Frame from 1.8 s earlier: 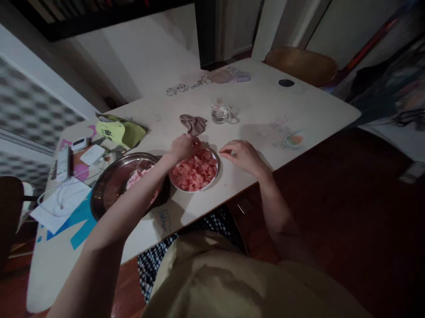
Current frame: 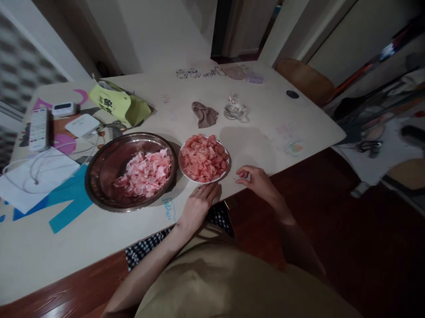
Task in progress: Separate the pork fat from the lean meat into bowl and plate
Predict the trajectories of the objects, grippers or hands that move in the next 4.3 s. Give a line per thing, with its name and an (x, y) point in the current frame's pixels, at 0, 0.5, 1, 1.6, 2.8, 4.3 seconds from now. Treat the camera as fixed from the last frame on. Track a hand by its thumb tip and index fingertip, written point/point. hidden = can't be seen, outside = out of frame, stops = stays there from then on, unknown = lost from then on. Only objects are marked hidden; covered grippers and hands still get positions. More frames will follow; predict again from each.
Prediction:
left hand: (209, 198)/(220, 187) (213, 195)/(219, 189) (195, 179)/(204, 169) (192, 182)/(200, 171) (73, 152)/(81, 146) (136, 180)/(138, 181)
right hand: (235, 179)/(237, 178) (224, 175)/(227, 178) (220, 156)/(221, 158) (236, 180)/(237, 183) (158, 171)/(145, 169) (166, 166)/(160, 167)

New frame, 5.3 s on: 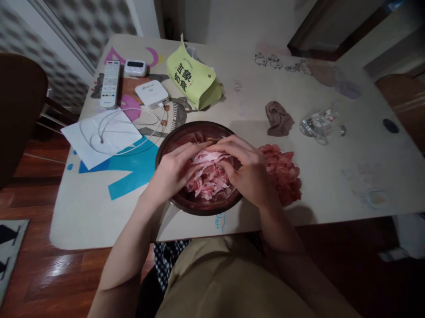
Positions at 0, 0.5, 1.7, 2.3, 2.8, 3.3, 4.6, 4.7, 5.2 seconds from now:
pale pork fat strip: (209, 156) (196, 140) hidden hidden hidden hidden hidden hidden hidden
left hand: (205, 164)/(213, 145) (198, 153)/(189, 142) (192, 158)/(192, 154) (204, 160)/(209, 155) (205, 158)/(207, 156) (207, 161)/(209, 160) (207, 163)/(208, 149) (206, 162)/(208, 149) (205, 162)/(210, 141)
right hand: (225, 157)/(206, 150) (230, 151)/(221, 148) (221, 155)/(215, 154) (213, 157)/(207, 158) (214, 157)/(213, 156) (217, 159)/(212, 158) (220, 158)/(216, 157) (220, 158)/(217, 157) (209, 162)/(210, 152)

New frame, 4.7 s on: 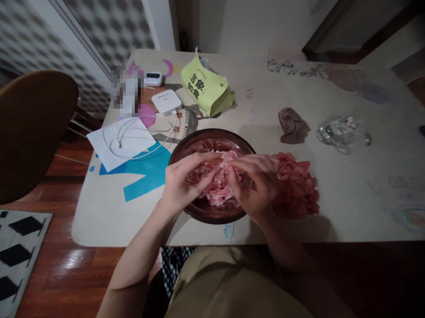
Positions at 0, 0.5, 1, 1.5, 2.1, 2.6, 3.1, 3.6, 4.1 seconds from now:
small piece of fatty pork: (224, 164) (219, 165) (221, 166) (223, 165) (223, 166) (223, 166) (225, 175) (216, 181) (218, 169)
torn bit of lean pork: hidden hidden hidden hidden hidden hidden hidden (240, 171) (229, 169)
left hand: (217, 170)/(220, 158) (216, 170)/(222, 150) (216, 170)/(226, 150) (215, 173)/(222, 164) (215, 174)/(222, 166) (216, 174)/(225, 164) (219, 182)/(225, 183) (218, 180)/(222, 182) (214, 173)/(215, 175)
right hand: (231, 166)/(228, 166) (220, 170)/(221, 160) (225, 166)/(224, 166) (227, 167)/(226, 166) (230, 166)/(228, 165) (229, 167)/(227, 169) (231, 173)/(227, 174) (240, 170)/(238, 174) (232, 168)/(229, 171)

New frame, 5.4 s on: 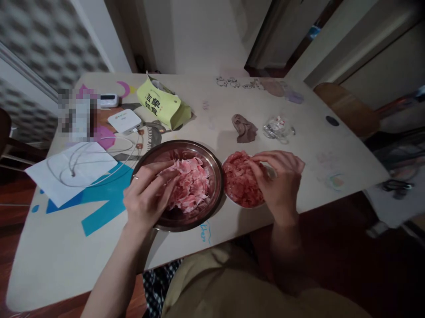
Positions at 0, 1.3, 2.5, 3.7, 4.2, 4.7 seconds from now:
left hand: (176, 179)/(180, 174) (179, 187)/(190, 180) (176, 188)/(179, 191) (160, 173)/(173, 169) (153, 170)/(164, 167) (140, 167)/(152, 159)
right hand: (250, 161)/(250, 163) (201, 174)/(194, 178) (193, 175)/(192, 179) (255, 167)/(249, 171) (220, 175)/(212, 183) (165, 194)/(158, 188)

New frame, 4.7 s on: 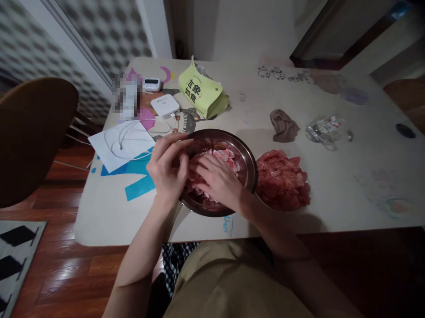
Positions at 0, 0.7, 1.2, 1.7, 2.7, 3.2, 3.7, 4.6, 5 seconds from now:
pork slice with fat and lean: hidden (213, 157) (212, 161) (220, 174) (225, 179) (226, 166) (208, 156) (209, 161) (220, 169)
left hand: (183, 150)/(194, 143) (211, 164)/(217, 153) (205, 165)/(215, 160) (212, 179)/(222, 175) (214, 186)/(230, 181) (210, 179)/(220, 176) (199, 158)/(196, 150) (205, 161)/(212, 153) (220, 180)/(223, 168)
right hand: (196, 180)/(190, 172) (223, 159)/(213, 158) (223, 166)/(214, 160) (225, 179)/(217, 174) (226, 180)/(225, 178) (234, 168)/(231, 167) (227, 169)/(227, 168) (222, 169)/(221, 164) (225, 168)/(223, 167)

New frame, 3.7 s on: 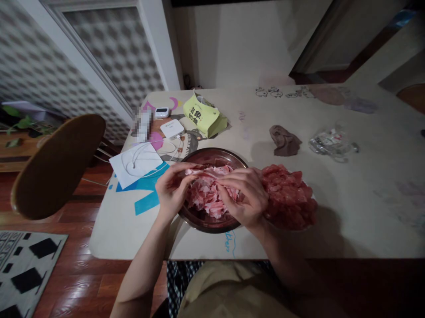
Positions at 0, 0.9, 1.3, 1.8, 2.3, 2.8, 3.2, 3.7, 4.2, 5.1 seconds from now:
pork slice with fat and lean: (203, 174) (204, 178) (213, 185) (217, 188) (212, 185) (209, 186) (214, 188) (217, 188) (211, 180) (209, 178)
left hand: (195, 175)/(192, 168) (200, 178)/(206, 171) (214, 196)/(214, 184) (208, 200)/(219, 198) (203, 193)/(210, 192) (206, 192)/(210, 188) (206, 201)/(215, 196) (208, 204)/(218, 196) (204, 195)/(207, 192) (202, 186)/(202, 184)
right hand: (221, 185)/(219, 184) (216, 185)/(214, 181) (219, 185)/(216, 184) (217, 193)/(217, 190) (217, 186)/(216, 182) (218, 185)/(217, 184) (220, 189)/(216, 186) (222, 186)/(217, 186) (229, 180)/(225, 181) (226, 185)/(218, 184)

